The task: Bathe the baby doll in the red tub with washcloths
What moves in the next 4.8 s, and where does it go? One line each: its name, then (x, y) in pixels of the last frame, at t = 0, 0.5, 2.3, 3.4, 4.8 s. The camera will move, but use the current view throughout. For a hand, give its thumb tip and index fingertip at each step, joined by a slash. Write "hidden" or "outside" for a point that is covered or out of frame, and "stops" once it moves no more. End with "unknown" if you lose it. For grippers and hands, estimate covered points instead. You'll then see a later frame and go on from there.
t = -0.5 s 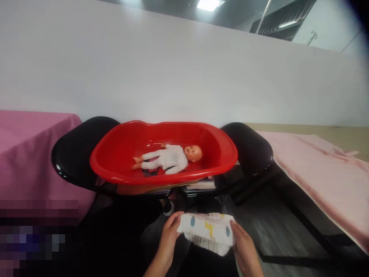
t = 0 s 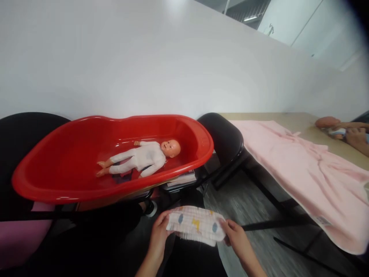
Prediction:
white patterned washcloth: (195, 224) (194, 225) (193, 223) (191, 223) (170, 132)
left hand: (170, 214)/(172, 213) (174, 224)/(174, 219) (178, 222)/(175, 217) unknown
right hand: (218, 219)/(222, 232) (216, 228)/(217, 225) (211, 216)/(212, 209) (206, 216)/(202, 215) (170, 129)/(170, 133)

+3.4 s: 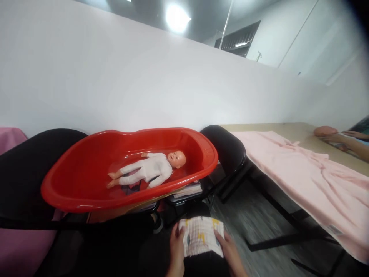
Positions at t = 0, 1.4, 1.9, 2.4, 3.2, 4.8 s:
white patterned washcloth: (201, 235) (177, 143) (175, 145) (176, 149) hidden (185, 153)
right hand: (217, 227)/(212, 227) (177, 140)/(177, 144) (172, 147)/(174, 153) (175, 149)/(182, 158) unknown

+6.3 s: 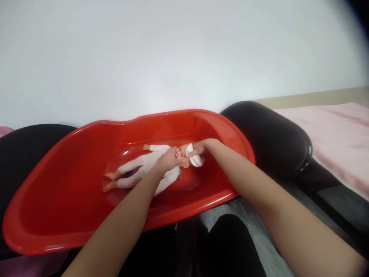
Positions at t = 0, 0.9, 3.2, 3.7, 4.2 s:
right hand: (183, 157)/(195, 162) (176, 142)/(179, 153) unknown

